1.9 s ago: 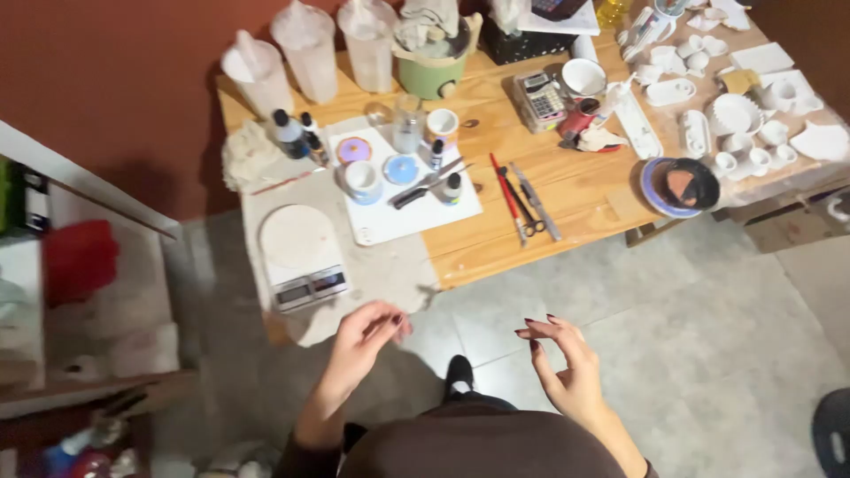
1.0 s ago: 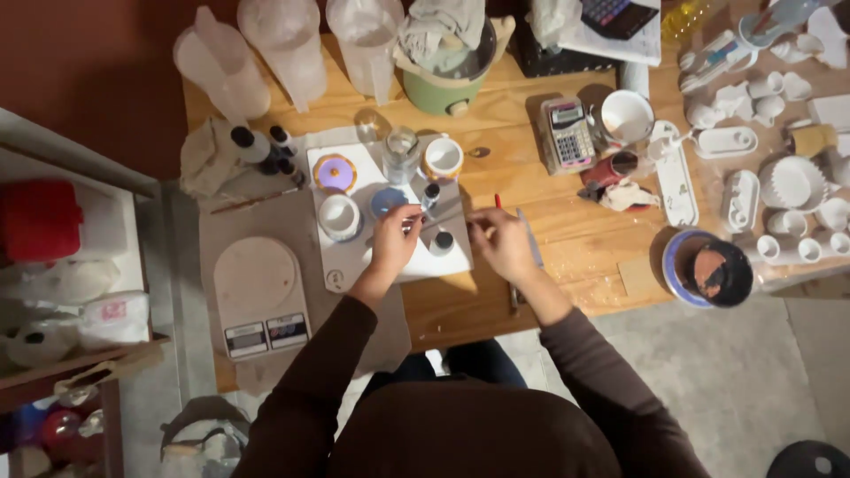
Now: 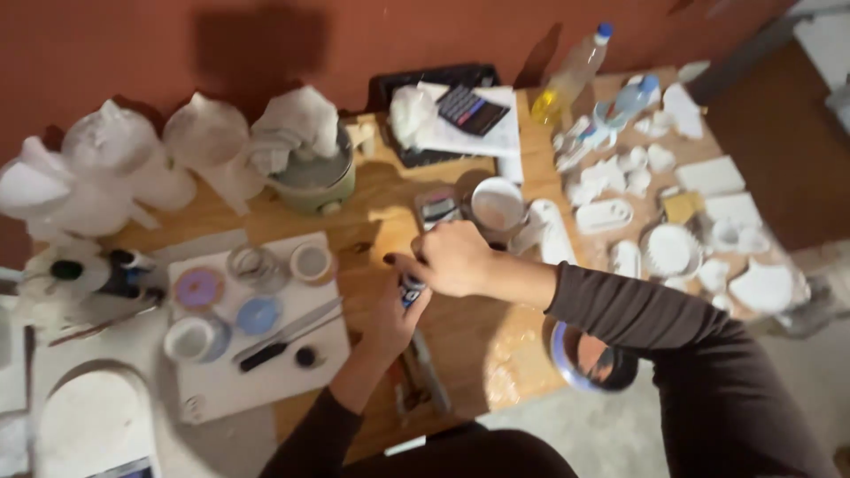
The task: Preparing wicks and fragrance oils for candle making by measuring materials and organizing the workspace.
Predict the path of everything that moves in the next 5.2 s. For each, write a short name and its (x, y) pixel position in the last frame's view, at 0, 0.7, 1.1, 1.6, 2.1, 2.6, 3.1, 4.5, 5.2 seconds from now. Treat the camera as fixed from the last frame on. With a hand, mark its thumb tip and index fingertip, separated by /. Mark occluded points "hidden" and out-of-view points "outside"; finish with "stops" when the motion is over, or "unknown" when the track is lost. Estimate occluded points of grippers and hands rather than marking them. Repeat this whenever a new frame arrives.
small black-capped bottle: (410, 285) (397, 252) (353, 305) (301, 366) (370, 335) (440, 168) hidden hidden hidden
bottle with black cap and black-and-blue label: (308, 356) (308, 356) (308, 356) (308, 356) (308, 356) (308, 356) (308, 356) (296, 379) (249, 350)
black calculator: (470, 110) (458, 101) (474, 88) (485, 297) (451, 345) stops
white paper notepad: (475, 133) (454, 117) (461, 110) (448, 308) (452, 366) stops
left hand: (427, 290)/(409, 264) (409, 261)/(401, 256) (368, 315)/(357, 305) (327, 361)/(318, 355) (384, 339)/(378, 331) (429, 301)/(403, 267) (374, 394)/(358, 372) (301, 376)/(276, 366) (269, 357)/(232, 337)
right hand: (403, 255)/(440, 262) (480, 103)/(488, 115) (495, 82)/(521, 71) (510, 271)/(507, 249) (449, 324)/(444, 303) (457, 162)/(449, 154) (437, 155)/(437, 139) (341, 374)/(324, 368) (299, 316)/(288, 313)

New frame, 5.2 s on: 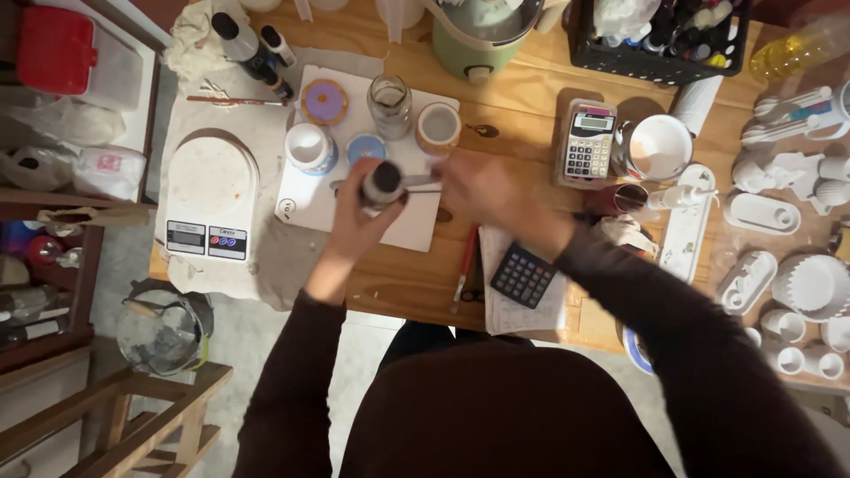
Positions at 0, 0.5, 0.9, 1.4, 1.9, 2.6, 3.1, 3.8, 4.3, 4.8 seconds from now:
bottle with black cap and black-and-blue label: (381, 186) (638, 156) outside outside outside outside outside (707, 187) (676, 166) (689, 193)
left hand: (405, 202)/(384, 167) (575, 208)/(592, 125) (767, 248)/(815, 179) (840, 373)/outside (772, 327)/(807, 280) (793, 250)/outside (713, 190)/(757, 103) (692, 178)/(692, 137) (664, 163)/(667, 119) (683, 192)/(686, 153)
right hand: (444, 178)/(434, 169) (670, 107)/(656, 83) outside outside outside outside outside (717, 135)/(762, 153) (684, 105)/(752, 160) (714, 136)/(755, 160)

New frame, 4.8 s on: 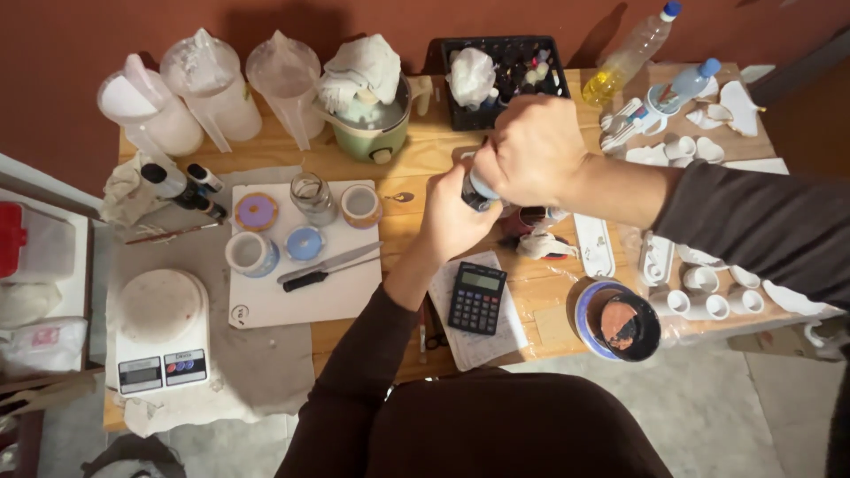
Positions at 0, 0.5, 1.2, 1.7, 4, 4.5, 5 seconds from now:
bottle with black cap and black-and-blue label: (479, 189) (521, 75) hidden hidden hidden hidden hidden
clear glass jar: (311, 198) (311, 198) (311, 198) (311, 198) (727, 60) hidden hidden
left hand: (498, 194)/(486, 167) (486, 160)/(450, 106) (427, 281)/(420, 266) (400, 326)/(390, 309) unknown
right hand: (483, 150)/(519, 158) (522, 71)/(536, 53) (503, 98)/(503, 80) (508, 108)/(516, 87) (715, 65)/(736, 48) (718, 69)/(718, 45) (582, 218)/(554, 184)

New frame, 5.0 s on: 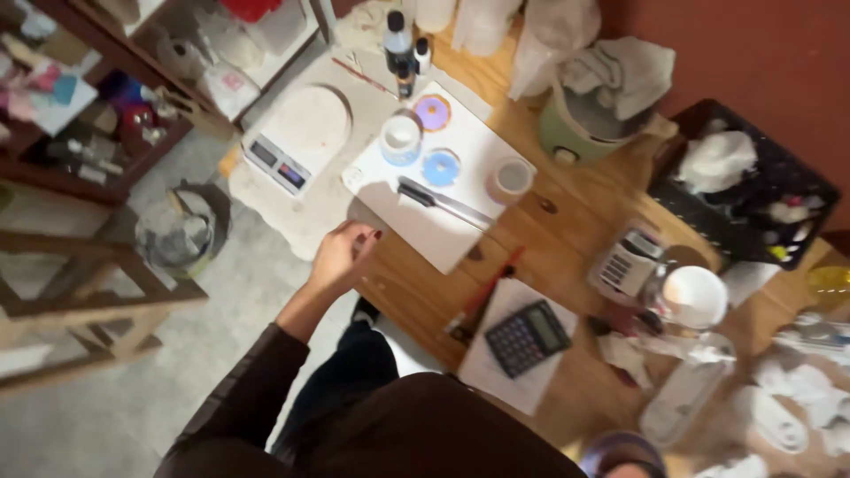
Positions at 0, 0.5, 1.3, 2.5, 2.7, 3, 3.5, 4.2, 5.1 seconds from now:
blue and white ceramic jar: (401, 138) (394, 129) (392, 119) (391, 102) (389, 103) (390, 102) (409, 115) (573, 472) outside
blue lid with knob: (441, 167) (432, 156) (395, 108) (395, 99) (395, 100) (393, 99) (409, 108) (574, 457) outside
purple and gold ceramic jar: (510, 181) (510, 181) (510, 181) (511, 152) (510, 151) (508, 150) (523, 190) outside outside
purple lid with gold trim: (432, 113) (432, 113) (432, 113) (522, 146) (519, 147) (513, 147) (533, 195) outside outside
left hand: (377, 237)/(375, 234) (387, 150)/(370, 97) (384, 136)/(372, 85) (379, 130)/(373, 77) (389, 128)/(387, 74) (400, 129)/(402, 79) (409, 140)/(415, 93) outside/(589, 431) outside
right hand: (704, 414)/(714, 355) (410, 162)/(443, 139) (381, 123)/(407, 74) (498, 154)/(534, 105) (497, 156)/(530, 109) (488, 159)/(537, 114) (504, 205)/(584, 164) outside outside

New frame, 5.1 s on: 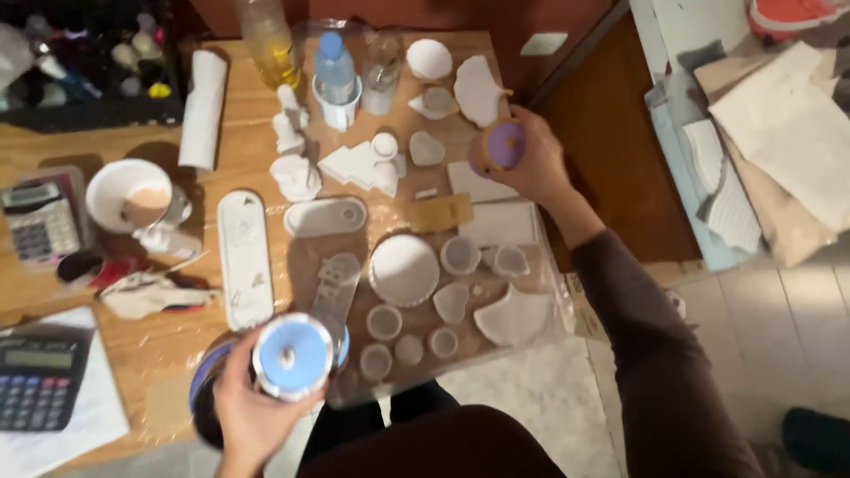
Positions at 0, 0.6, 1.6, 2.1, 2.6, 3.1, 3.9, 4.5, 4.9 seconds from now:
clear glass jar: (381, 69) (381, 69) (381, 69) (381, 69) (350, 42) (318, 9) (324, 30) stops
blue and white ceramic jar: (301, 355) (350, 342) (348, 350) (345, 351) (335, 359) (331, 309) (374, 70) (369, 83) (369, 83)
blue lid with knob: (292, 356) (340, 347) (342, 353) (339, 355) (329, 364) (324, 309) (373, 62) (369, 70) (369, 70)
purple and gold ceramic jar: (495, 150) (442, 109) (438, 112) (431, 107) (431, 107) (431, 107) (445, 107) (429, 114) (424, 126)
purple lid with gold trim: (505, 143) (446, 106) (445, 109) (450, 101) hidden hidden (450, 94) (439, 95) (431, 103)
white heart-shaped dish: (426, 147) (426, 147) (426, 147) (407, 165) (415, 170) stops
white tree-shaped candle holder: (364, 165) (364, 165) (364, 165) (364, 165) (364, 165) (364, 165) (364, 165) (364, 165) (347, 156)
left hand: (325, 380)/(271, 327) (375, 357)/(316, 325) (376, 356)/(319, 327) (372, 356)/(316, 327) (360, 362)/(303, 334) (359, 310)/(299, 278) (396, 69)/(357, 43) (394, 85)/(337, 63) (394, 144)/(379, 129)
right hand: (489, 169)/(512, 106) (447, 135)/(432, 82) (434, 138)/(435, 89) (405, 171)/(393, 145) (346, 58)/(350, 25) (319, 27)/outside (445, 120)/(451, 76) (430, 122)/(437, 74) (420, 131)/(428, 83)

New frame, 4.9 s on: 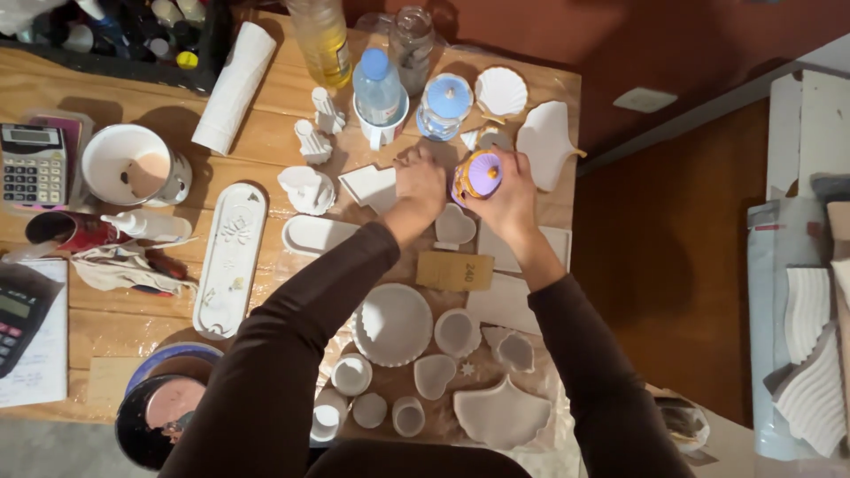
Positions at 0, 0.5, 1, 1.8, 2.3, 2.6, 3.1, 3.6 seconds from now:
purple and gold ceramic jar: (475, 181) (449, 158) (448, 162) (448, 162) hidden hidden hidden hidden
purple lid with gold trim: (485, 173) (452, 154) (435, 155) hidden hidden hidden hidden hidden
white tree-shaped candle holder: (376, 186) (367, 189) (383, 204) (383, 204) hidden hidden hidden hidden
left hand: (435, 188)/(427, 164) (430, 188)/(416, 168) (345, 338)/(334, 303) outside outside outside outside outside
right hand: (463, 194)/(493, 147) (438, 176)/(462, 126) (478, 217)/(507, 169) outside outside outside outside outside

